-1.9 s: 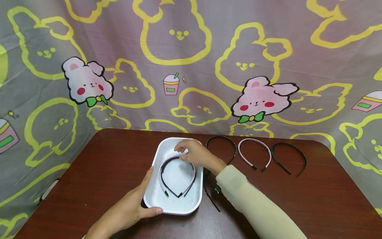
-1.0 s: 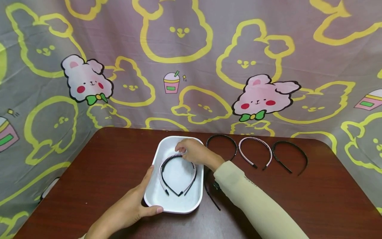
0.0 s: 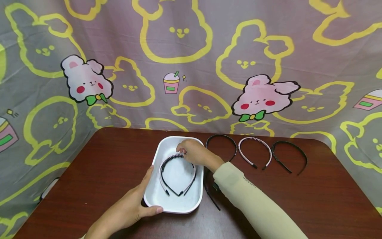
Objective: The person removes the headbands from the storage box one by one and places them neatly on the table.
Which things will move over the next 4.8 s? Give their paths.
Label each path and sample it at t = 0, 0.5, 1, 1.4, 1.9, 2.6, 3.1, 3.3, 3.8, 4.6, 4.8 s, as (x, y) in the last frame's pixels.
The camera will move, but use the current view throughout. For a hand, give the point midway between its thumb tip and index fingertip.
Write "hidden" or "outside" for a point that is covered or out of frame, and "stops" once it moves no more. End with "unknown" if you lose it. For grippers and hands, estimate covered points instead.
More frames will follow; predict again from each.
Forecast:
pink toothed headband: (178, 173) (178, 172) (179, 172) (178, 170) (178, 170) (180, 169) (187, 168) (193, 167) (209, 170) (237, 175) (244, 177)
right hand: (181, 154) (180, 153) (180, 153) (180, 151) (180, 149) (184, 146) (191, 145) (196, 145) (214, 148) (241, 155) (248, 156)

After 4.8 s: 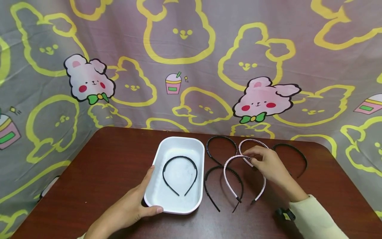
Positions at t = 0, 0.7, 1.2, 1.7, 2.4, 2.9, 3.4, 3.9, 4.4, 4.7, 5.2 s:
pink toothed headband: (245, 178) (259, 183) (264, 187) (265, 191) stops
right hand: (248, 157) (260, 162) (263, 166) (265, 170) (265, 172) (265, 172) (265, 170) (261, 166) (250, 164) (242, 162) (226, 159)

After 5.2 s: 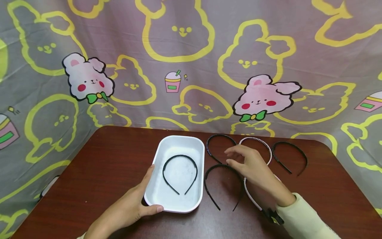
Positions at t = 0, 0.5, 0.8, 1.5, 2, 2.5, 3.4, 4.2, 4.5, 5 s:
right hand: (226, 158) (211, 158) (204, 156) (189, 153) (181, 154) (181, 153) (180, 154) stops

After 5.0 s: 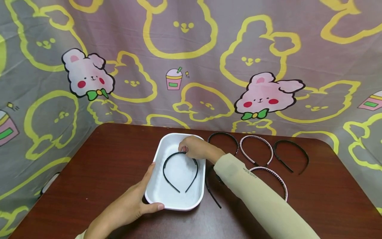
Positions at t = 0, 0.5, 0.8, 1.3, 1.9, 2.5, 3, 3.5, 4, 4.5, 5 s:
black toothed headband: (180, 171) (182, 170) (183, 170) (183, 167) (181, 165) (188, 160) (197, 160) (212, 160) (225, 162) (245, 165) (261, 169)
right hand: (184, 153) (184, 152) (183, 151) (182, 149) (183, 146) (188, 139) (196, 139) (212, 138) (226, 140) (243, 142) (258, 147)

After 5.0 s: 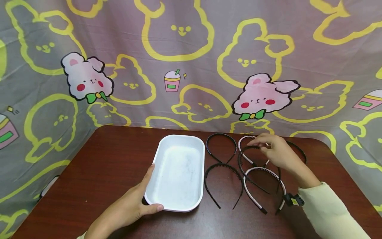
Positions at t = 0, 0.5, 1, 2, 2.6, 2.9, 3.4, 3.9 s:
black toothed headband: (259, 169) (276, 178) (293, 189) (308, 197) stops
right hand: (256, 147) (271, 155) (286, 166) (300, 175) stops

